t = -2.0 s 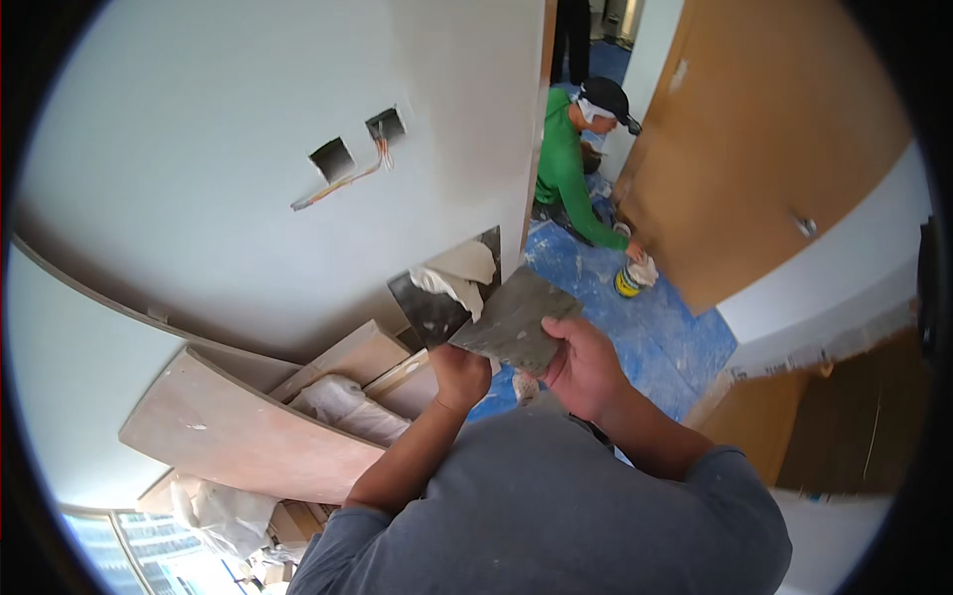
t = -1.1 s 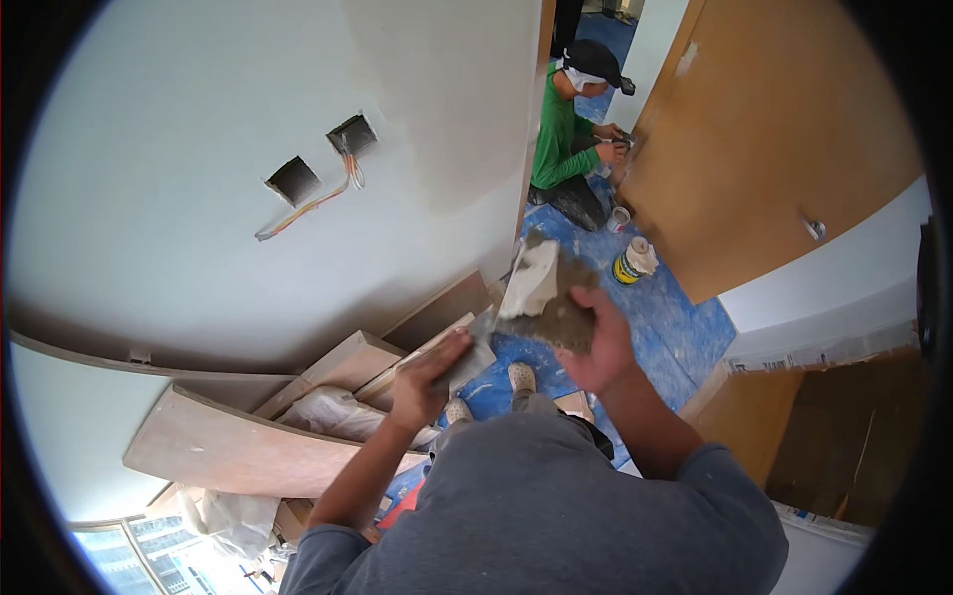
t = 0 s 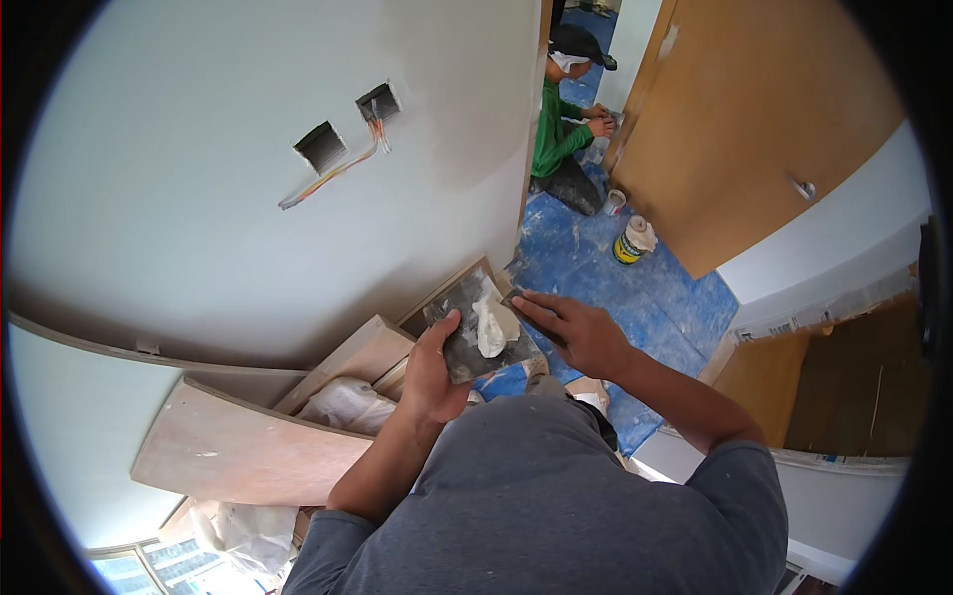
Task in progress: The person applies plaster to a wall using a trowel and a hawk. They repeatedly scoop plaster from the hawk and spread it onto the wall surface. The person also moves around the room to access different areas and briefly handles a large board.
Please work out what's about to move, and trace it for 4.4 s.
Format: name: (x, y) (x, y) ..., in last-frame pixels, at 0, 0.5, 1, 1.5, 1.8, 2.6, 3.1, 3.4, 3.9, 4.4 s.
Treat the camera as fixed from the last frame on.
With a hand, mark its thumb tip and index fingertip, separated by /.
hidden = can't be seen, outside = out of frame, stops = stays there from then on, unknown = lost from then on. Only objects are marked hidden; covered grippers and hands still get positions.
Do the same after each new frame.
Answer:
metal plastering plate used as a hawk: (476, 323) (453, 339) (435, 270) (441, 242) (409, 268) (405, 327) (377, 344) stops
flat gray metal plastering scraper: (533, 315) (505, 354) (531, 255) (527, 251) (547, 191) (526, 137) (467, 176) (465, 199) (525, 135) (452, 191)
left hand: (452, 308)/(475, 302) (431, 327)/(449, 321) (413, 257)/(428, 251) (423, 230)/(431, 222) (390, 254)/(400, 247) (388, 314)/(400, 311) (363, 331)/(376, 328) stops
right hand: (548, 337)/(514, 303) (499, 362)/(491, 313) (541, 278)/(512, 249) (548, 265)/(511, 260) (556, 211)/(548, 186) (523, 153)/(532, 126) (454, 203)/(477, 164) (463, 219)/(475, 185) (522, 152)/(531, 123) (443, 216)/(463, 180)

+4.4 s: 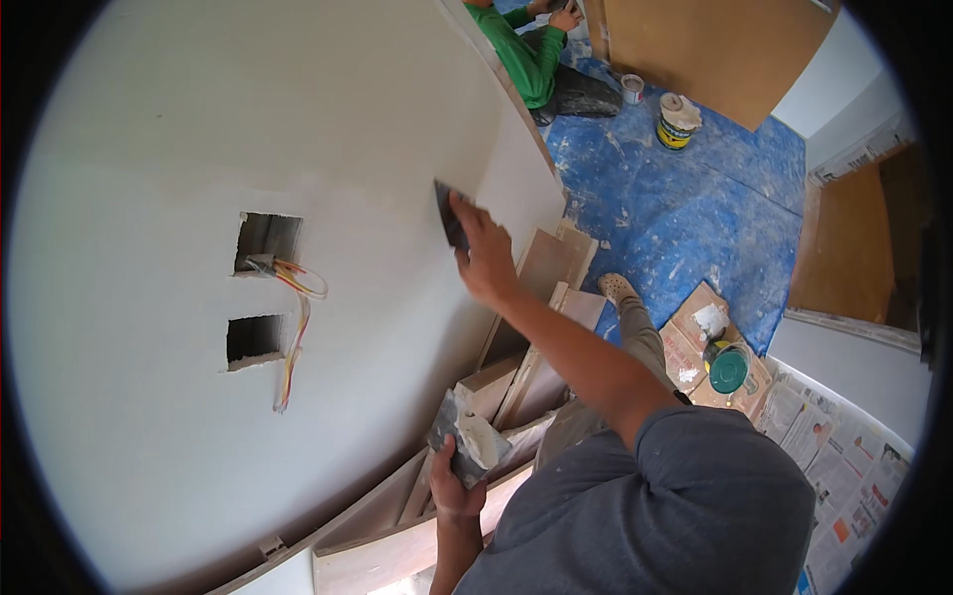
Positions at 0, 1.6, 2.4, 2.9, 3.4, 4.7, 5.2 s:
metal plastering plate used as a hawk: (468, 440) (475, 445) (474, 440) (477, 445) (473, 430) (413, 422) (412, 419)
flat gray metal plastering scraper: (453, 216) (421, 250) (416, 212) (503, 94) (453, 230) (520, 422) (522, 138)
left hand: (446, 438)/(457, 422) (453, 449)/(463, 431) (453, 446)/(464, 427) (456, 449)/(466, 431) (449, 432)/(459, 412) (392, 421)/(401, 382) (375, 428)/(383, 397)
right hand: (462, 248)/(457, 197) (442, 272)/(430, 216) (429, 249)/(422, 187) (514, 128)/(508, 83) (469, 257)/(455, 208) (566, 411)/(497, 467) (554, 163)/(506, 125)

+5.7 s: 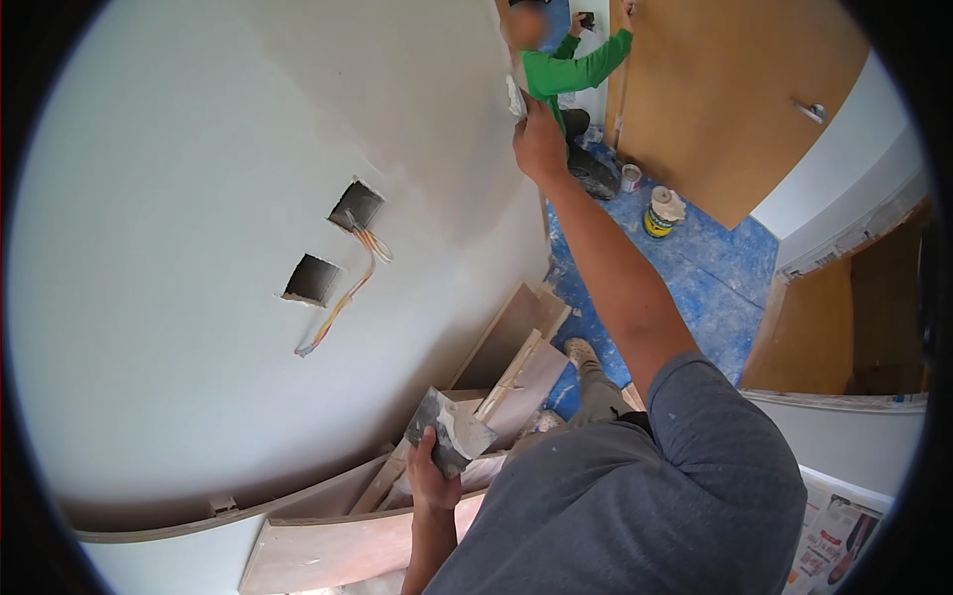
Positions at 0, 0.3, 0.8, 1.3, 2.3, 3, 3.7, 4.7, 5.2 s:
metal plastering plate used as a hawk: (448, 433) (435, 443) (433, 447) (431, 449) (434, 444) (451, 349) (391, 351) (438, 439) (425, 446)
flat gray metal plastering scraper: (520, 100) (499, 115) (475, 201) (495, 116) (496, 150) (525, 386) (504, 344) (502, 68) (409, 176)
left hand: (428, 430)/(434, 415) (416, 442)/(421, 427) (414, 444)/(418, 429) (413, 446)/(418, 431) (414, 442)/(419, 427) (422, 348)/(438, 328) (375, 359)/(381, 328) (415, 440)/(418, 422) (400, 448)/(404, 428)
right hand: (525, 120)/(521, 90) (499, 146)/(504, 107) (479, 225)/(482, 173) (495, 153)/(499, 112) (499, 183)/(504, 142) (523, 383)/(496, 374) (543, 364)/(480, 393) (506, 93)/(503, 57) (418, 223)/(419, 159)

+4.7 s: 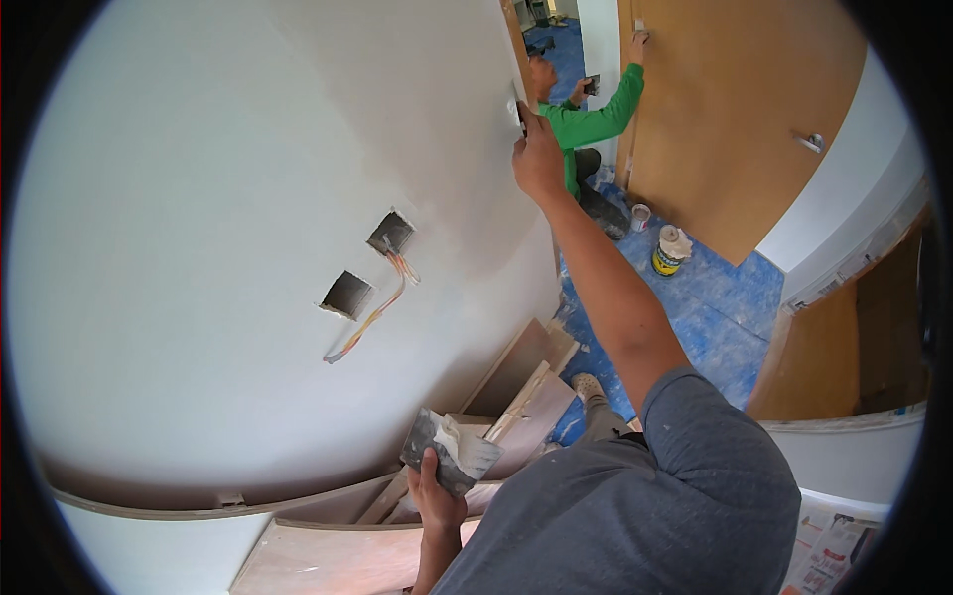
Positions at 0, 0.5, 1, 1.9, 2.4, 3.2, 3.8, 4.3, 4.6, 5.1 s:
metal plastering plate used as a hawk: (448, 452) (436, 458) (436, 458) (436, 456) (428, 464) (478, 395) (393, 380) (418, 423) (439, 444) (424, 447)
flat gray metal plastering scraper: (520, 116) (436, 210) (524, 113) (539, 142) (472, 201) (530, 380) (506, 367) (526, 94) (524, 73) (456, 116)
right hand: (522, 139)/(521, 105) (442, 253)/(446, 196) (527, 142)/(525, 105) (542, 163)/(539, 130) (473, 237)/(480, 184) (548, 404)/(510, 403) (548, 390)/(490, 411) (534, 117)/(533, 90) (532, 90)/(529, 61) (459, 160)/(466, 104)

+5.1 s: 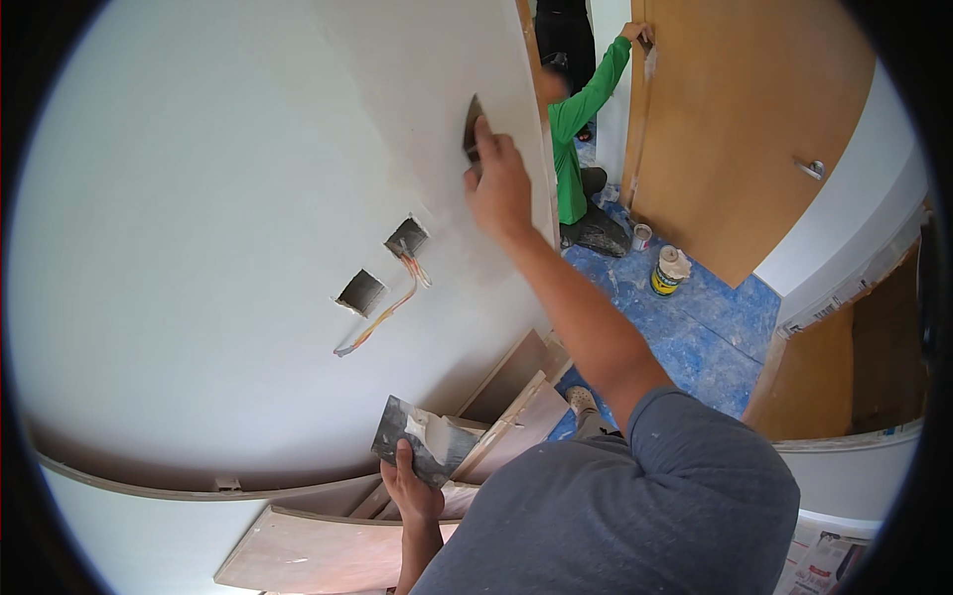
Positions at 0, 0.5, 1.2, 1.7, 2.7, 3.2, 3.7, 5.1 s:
metal plastering plate used as a hawk: (423, 442) (430, 436) (428, 407) (443, 366) (487, 344) (460, 350) (408, 367) (439, 430)
flat gray metal plastering scraper: (475, 131) (545, 117) (427, 224) (504, 325) (542, 312) (553, 272) (541, 152) (542, 75)
left hand: (399, 442)/(403, 428) (405, 437)/(407, 423) (410, 415)/(412, 393) (411, 363)/(428, 340) (448, 342)/(461, 324) (429, 346)/(436, 323) (378, 366)/(379, 343) (413, 433)/(417, 417)
right hand: (475, 172)/(485, 120) (545, 142)/(547, 108) (440, 262)/(434, 199) (536, 338)/(481, 331) (546, 347)/(535, 291) (568, 299)/(535, 294) (563, 171)/(537, 144) (541, 97)/(544, 65)

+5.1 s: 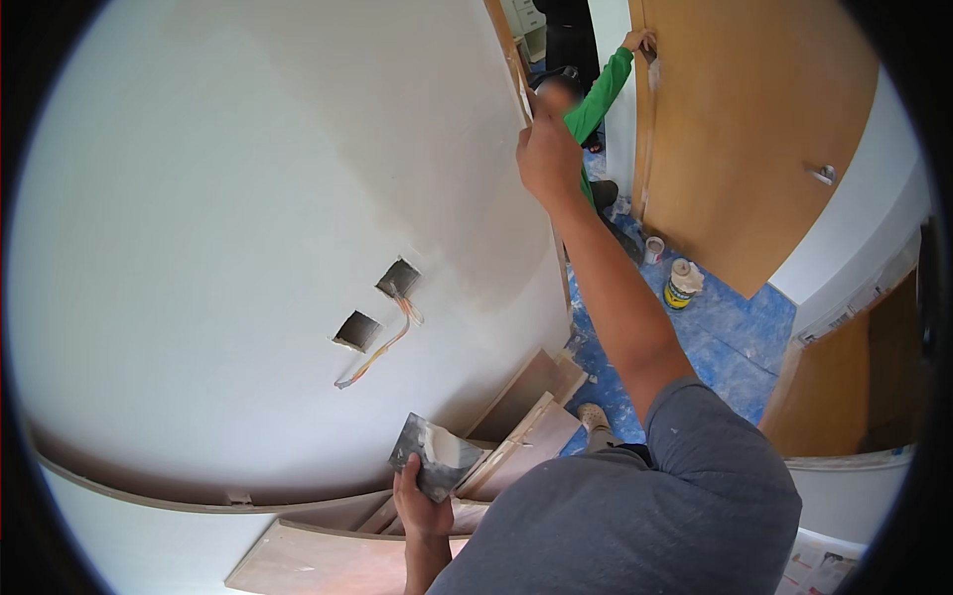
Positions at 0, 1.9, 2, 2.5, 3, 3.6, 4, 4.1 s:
metal plastering plate used as a hawk: (436, 457) (437, 451) (440, 450) (443, 426) (457, 411) (459, 452) (438, 481) (437, 481)
flat gray metal plastering scraper: (529, 104) (542, 205) (541, 197) (459, 286) (503, 390) (543, 239) (514, 273) (510, 278)
left hand: (411, 460)/(416, 444) (414, 452)/(421, 439) (418, 449)/(426, 438) (421, 426)/(430, 414) (436, 403)/(451, 394) (439, 447)/(450, 437) (419, 477)/(429, 467) (418, 478)/(428, 468)
right hand: (528, 127)/(530, 94) (536, 231)/(534, 198) (541, 217)/(542, 185) (469, 319)/(464, 272) (518, 405)/(480, 396) (545, 260)/(552, 228) (511, 297)/(522, 258) (507, 302)/(519, 263)

